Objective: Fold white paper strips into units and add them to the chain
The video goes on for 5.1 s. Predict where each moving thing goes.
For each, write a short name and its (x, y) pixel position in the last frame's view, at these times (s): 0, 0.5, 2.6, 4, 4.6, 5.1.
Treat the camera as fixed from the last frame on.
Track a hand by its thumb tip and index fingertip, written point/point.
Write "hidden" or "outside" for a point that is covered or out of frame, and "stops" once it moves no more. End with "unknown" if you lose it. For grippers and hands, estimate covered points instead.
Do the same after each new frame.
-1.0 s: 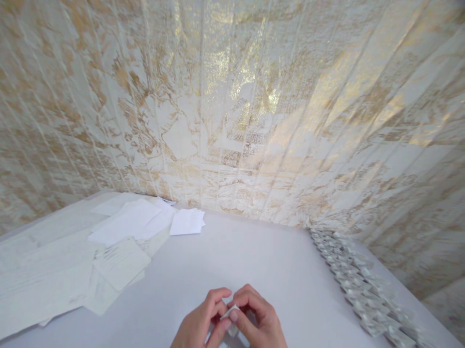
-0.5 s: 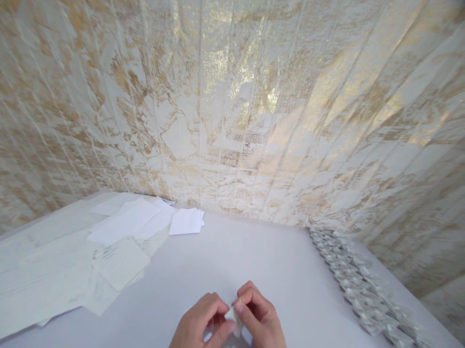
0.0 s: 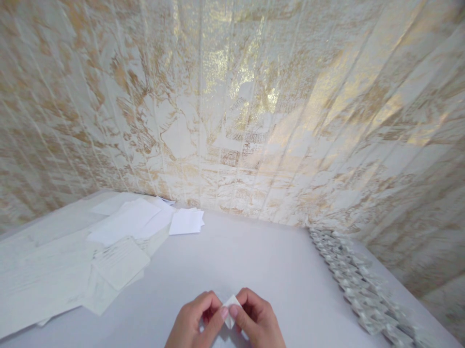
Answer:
left hand: (228, 304)/(217, 329) (226, 299)/(222, 322) (230, 311)/(229, 305) (225, 299)/(229, 303) (227, 301)/(226, 306) (231, 309)/(222, 320)
right hand: (231, 305)/(235, 319) (232, 310)/(227, 307) (231, 304)/(230, 321) (241, 303)/(233, 301) (238, 324)/(230, 305) (236, 307)/(236, 319)

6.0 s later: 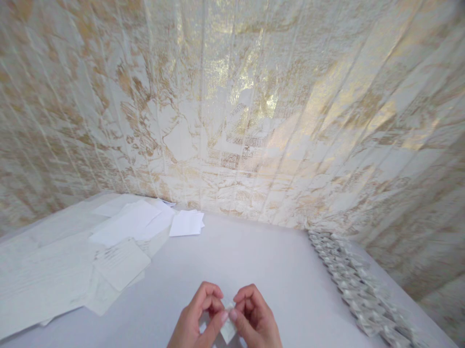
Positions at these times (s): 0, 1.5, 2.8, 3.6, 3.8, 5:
small white folded paper unit: (229, 324) (228, 311) (233, 316) (235, 307) (232, 319) (230, 315)
left hand: (226, 307)/(220, 305) (223, 298)/(223, 296) (228, 304)/(226, 309) unknown
right hand: (234, 308)/(234, 305) (237, 304)/(233, 297) (236, 307)/(235, 292) (236, 317)/(237, 316) (235, 325)/(227, 317) (233, 308)/(235, 309)

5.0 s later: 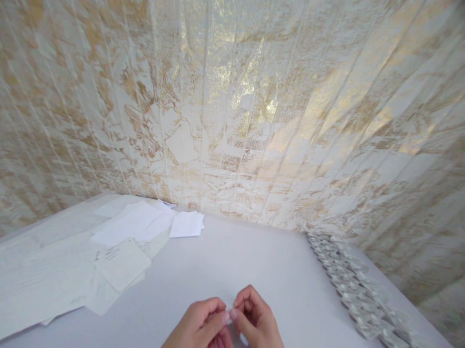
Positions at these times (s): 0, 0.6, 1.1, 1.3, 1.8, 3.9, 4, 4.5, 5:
small white folded paper unit: (230, 316) (229, 316) (227, 313) (229, 309) (227, 306) (231, 311) (231, 311) (226, 309) (227, 312)
right hand: (232, 309)/(235, 310) (236, 308)/(233, 305) (235, 310)/(230, 311) (238, 303)/(233, 307) (226, 315)/(225, 303) (237, 303)/(234, 313) (236, 302)/(233, 313) (228, 317)/(227, 310) (233, 309)/(232, 314)

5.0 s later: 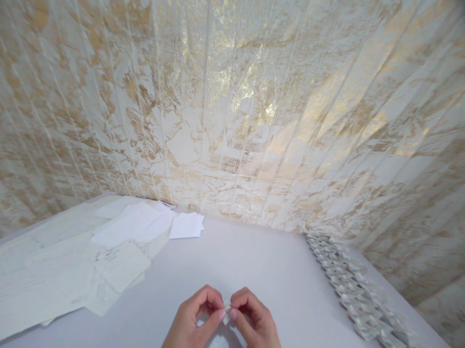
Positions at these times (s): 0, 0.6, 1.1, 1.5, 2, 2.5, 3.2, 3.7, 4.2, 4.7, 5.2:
small white folded paper unit: (227, 313) (226, 311) (230, 319) (223, 317) (225, 318) (229, 314) (228, 314) (225, 309) (225, 314) (224, 302) (230, 310)
left hand: (226, 308)/(219, 315) (225, 304)/(211, 313) (230, 306)/(223, 324) (229, 302)/(218, 319) (231, 312)/(223, 325) (230, 309)/(225, 320) (231, 315)/(226, 327) (228, 314)/(226, 312) (226, 306)/(222, 317) (218, 291)/(219, 301) (228, 308)/(225, 306)
right hand: (232, 310)/(231, 315) (230, 312)/(229, 311) (238, 317)/(231, 322) (223, 322)/(220, 324) (227, 317)/(226, 319) (230, 318)/(228, 312) (231, 312)/(228, 308) (231, 308)/(229, 311) (227, 309)/(227, 318) (233, 301)/(235, 312) (227, 313)/(230, 326)

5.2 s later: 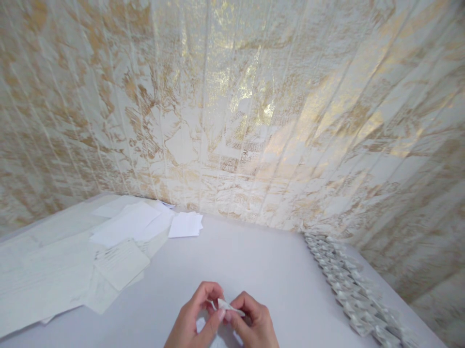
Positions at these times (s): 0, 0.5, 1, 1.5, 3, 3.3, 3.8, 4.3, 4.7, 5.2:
small white folded paper unit: (228, 306) (220, 309) (226, 302) (224, 310) (223, 315) (223, 313) (225, 308) (225, 312) (220, 316) (220, 315)
left hand: (226, 304)/(223, 303) (226, 304)/(219, 327) (221, 297)/(221, 304) (212, 318)/(222, 310) (207, 316)/(223, 304) (210, 315)/(222, 307) (215, 317)/(223, 307) (211, 320)/(220, 307) (210, 320)/(221, 303) (201, 333)/(220, 306)
right hand: (225, 310)/(229, 323) (224, 308)/(227, 330) (234, 300)/(226, 295) (232, 311)/(227, 297) (236, 322)/(224, 300) (233, 319)/(225, 297) (232, 315)/(226, 296) (233, 309)/(226, 298) (230, 318)/(222, 310) (235, 325)/(225, 315)

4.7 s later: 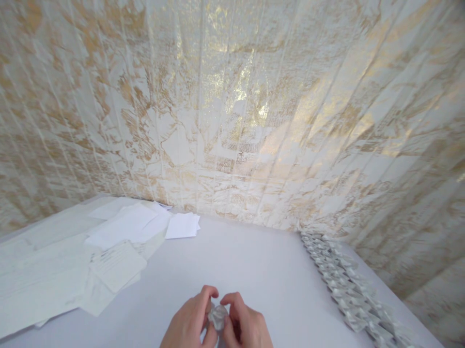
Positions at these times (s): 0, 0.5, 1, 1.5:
small white folded paper unit: (217, 316) (217, 315) (292, 307) (363, 339)
left hand: (207, 320)/(217, 303) (197, 333)/(217, 306) (197, 323)/(216, 301) (202, 316)/(216, 299)
right hand: (227, 318)/(219, 310) (232, 325)/(222, 315) (297, 310)/(295, 315) (369, 338)/(367, 342)

